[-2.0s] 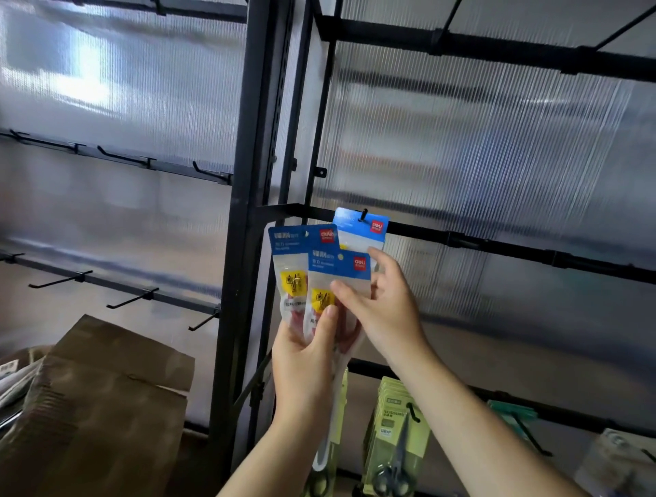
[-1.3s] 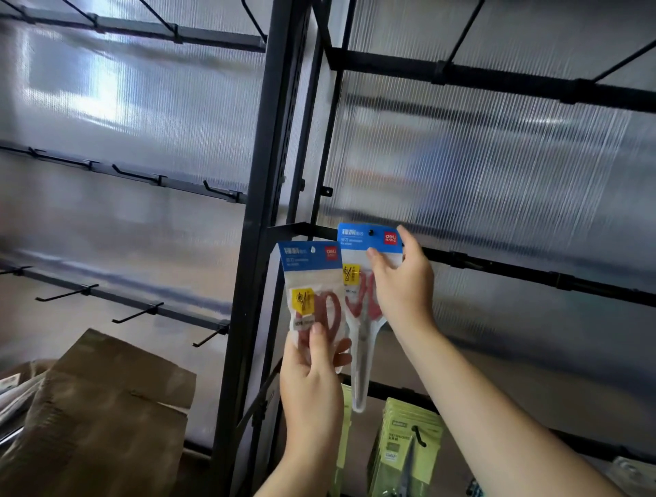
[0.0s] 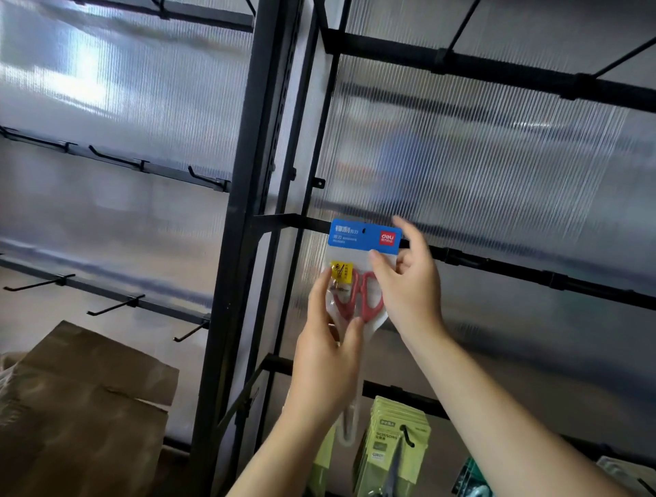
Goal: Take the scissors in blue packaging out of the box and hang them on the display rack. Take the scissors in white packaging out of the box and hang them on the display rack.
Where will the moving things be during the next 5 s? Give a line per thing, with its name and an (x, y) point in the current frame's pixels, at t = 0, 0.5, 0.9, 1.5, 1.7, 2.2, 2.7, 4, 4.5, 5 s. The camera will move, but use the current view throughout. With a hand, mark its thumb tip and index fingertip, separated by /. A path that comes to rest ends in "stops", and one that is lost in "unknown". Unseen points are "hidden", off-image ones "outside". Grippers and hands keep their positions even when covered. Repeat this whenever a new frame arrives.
red scissors in blue packaging: (359, 302) (352, 299) (350, 292) (332, 289) stops
left hand: (358, 317)/(332, 263) (351, 313)/(329, 263) (355, 332)/(332, 282) (408, 454)/(397, 389) outside outside outside outside outside outside
right hand: (372, 252)/(395, 216) (368, 250)/(379, 226) (362, 253)/(376, 226) (418, 448)/(430, 393) outside outside outside outside outside outside

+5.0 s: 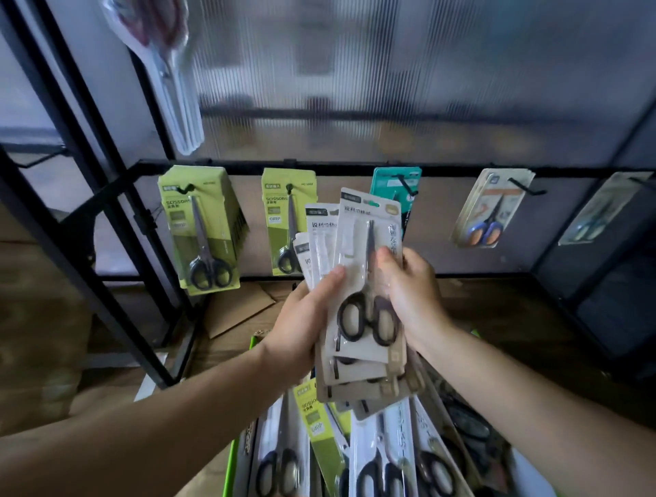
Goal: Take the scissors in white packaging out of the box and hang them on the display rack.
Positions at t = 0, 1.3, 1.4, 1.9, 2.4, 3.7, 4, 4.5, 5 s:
black scissors in white packaging: (367, 279) (346, 57) (339, 33) (321, 44) (310, 33) hidden hidden hidden hidden
black scissors in white packaging: (326, 292) (247, 84) (232, 71) (210, 64) (235, 82) (305, 22) (307, 13) (308, 44) outside
black scissors in white packaging: hidden hidden hidden hidden hidden (208, 56) (194, 59) (189, 60) (228, 75)
left hand: (342, 273)/(359, 277) (236, 44)/(218, 79) (209, 29)/(211, 83) outside/(179, 61) (204, 21)/(219, 77) outside/(200, 56) outside/(172, 56) outside/(166, 44) (179, 13)/(208, 66)
right hand: (378, 245)/(372, 256) outside outside outside outside outside outside outside outside

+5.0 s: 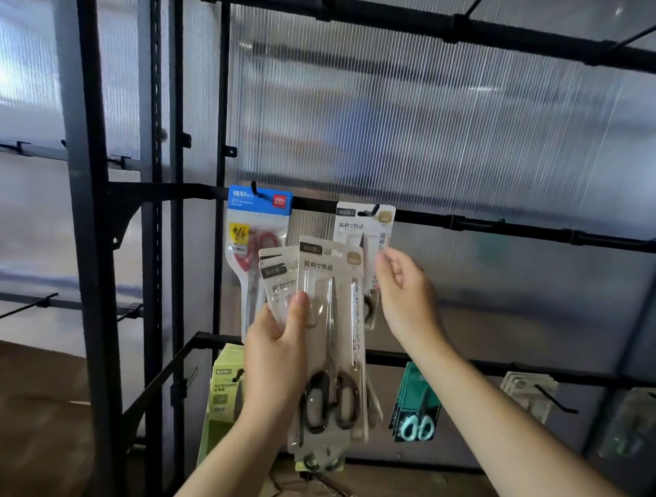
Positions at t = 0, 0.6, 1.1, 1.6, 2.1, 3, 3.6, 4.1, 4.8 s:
black scissors in white packaging: (331, 341) (382, 302) (374, 288) (360, 268) (365, 245) hidden hidden hidden hidden
black scissors in white packaging: hidden (326, 349) (304, 342) (325, 355) (351, 353) (374, 286) (363, 227) hidden hidden
black scissors in white packaging: hidden hidden hidden hidden (292, 286) (304, 342) (335, 339) (363, 308) (367, 295)
left hand: (300, 291)/(309, 320) (309, 285)/(322, 297) (281, 281)/(292, 292) (303, 284)/(310, 313) (312, 283)/(332, 308) (273, 283)/(287, 326) (314, 283)/(334, 301) (356, 245)/(354, 234) (359, 242)/(351, 226)
right hand: (373, 256)/(380, 241) (375, 260)/(384, 232) (365, 245)/(389, 222) (364, 257)/(401, 231) (337, 297)/(354, 272) (366, 239)/(379, 233) (371, 255)/(375, 241) (381, 249)/(387, 219) (380, 243)/(382, 212)

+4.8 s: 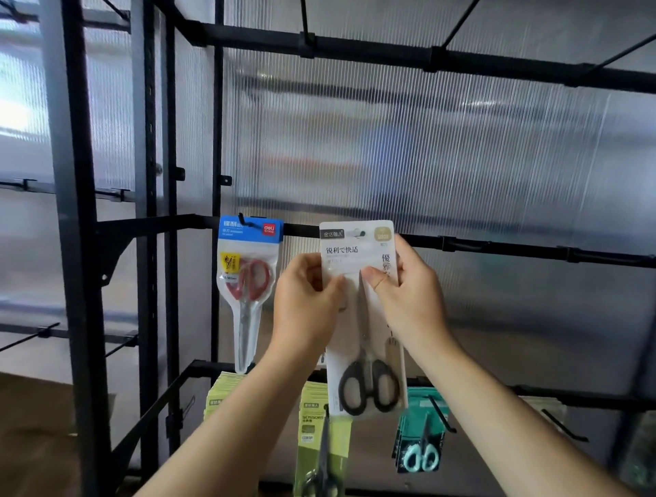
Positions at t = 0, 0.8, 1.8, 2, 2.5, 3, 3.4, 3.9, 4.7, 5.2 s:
black scissors in white packaging: (363, 318) (361, 317) (359, 319) (359, 324) (349, 299) (340, 291) stops
left hand: (345, 270)/(335, 255) (341, 250)/(337, 249) (357, 222)/(356, 224) (356, 227)/(355, 228) (347, 282)/(322, 248) (339, 340)/(308, 294) outside/(357, 450) outside outside outside
right hand: (366, 270)/(368, 238) (366, 257)/(375, 229) (368, 257)/(374, 235) (366, 260)/(373, 237) (361, 258)/(389, 229) (356, 317)/(395, 283) outside/(399, 452) outside outside outside

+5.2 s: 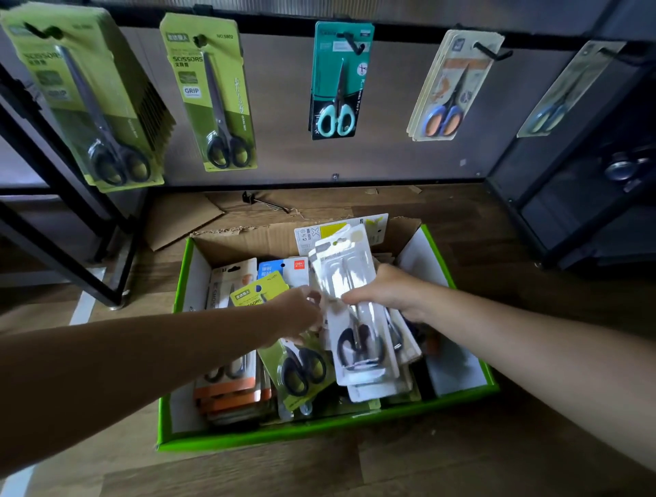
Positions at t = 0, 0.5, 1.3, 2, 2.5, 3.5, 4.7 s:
black scissors in white packaging: (355, 307) (367, 254) (327, 105) outside outside hidden outside
black scissors in white packaging: hidden (333, 238) (260, 95) outside outside outside outside
left hand: (316, 326)/(326, 307) (342, 228)/(357, 248) (268, 60)/(278, 70) unknown
right hand: (337, 302)/(348, 286) (361, 244)/(355, 235) (337, 65)/(343, 33) unknown

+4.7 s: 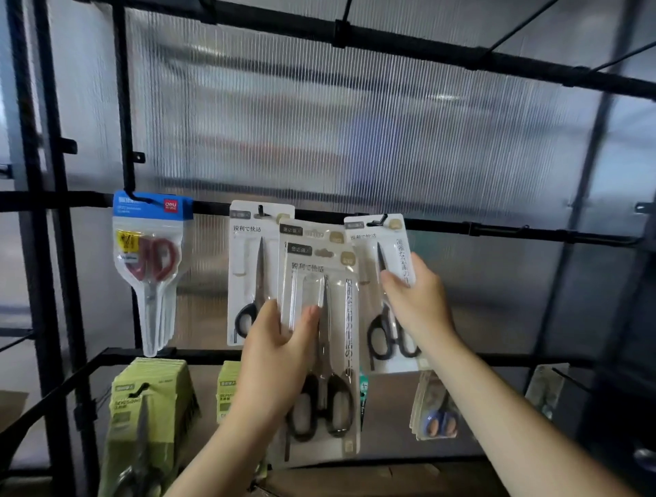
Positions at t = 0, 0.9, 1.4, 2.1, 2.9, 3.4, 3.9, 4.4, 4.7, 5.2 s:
black scissors in white packaging: (321, 346) (385, 319) (393, 302) (393, 288) (371, 275) (386, 230) hidden hidden hidden hidden
black scissors in white packaging: hidden hidden hidden (338, 318) (340, 341) (368, 325) (393, 289) (385, 282) hidden hidden
black scissors in white packaging: hidden (330, 265) (331, 258) (296, 267) (295, 289) (320, 274) (321, 278) (349, 283) (373, 286) (392, 294)
left hand: (312, 303)/(291, 328) (350, 271)/(352, 300) (349, 264)/(342, 296) (312, 274)/(303, 303) (308, 293)/(295, 321) (335, 280)/(326, 307) (311, 265)/(308, 290) (341, 269)/(332, 295) (367, 271)/(352, 298) (387, 271)/(375, 295)
right hand: (387, 275)/(386, 273) (371, 272)/(378, 256) (392, 254)/(396, 240) (389, 246)/(391, 242) (364, 258)/(395, 248) (355, 284)/(371, 253) (387, 257)/(403, 227) (372, 260)/(404, 233) (419, 239)/(413, 223) (391, 251)/(408, 217)

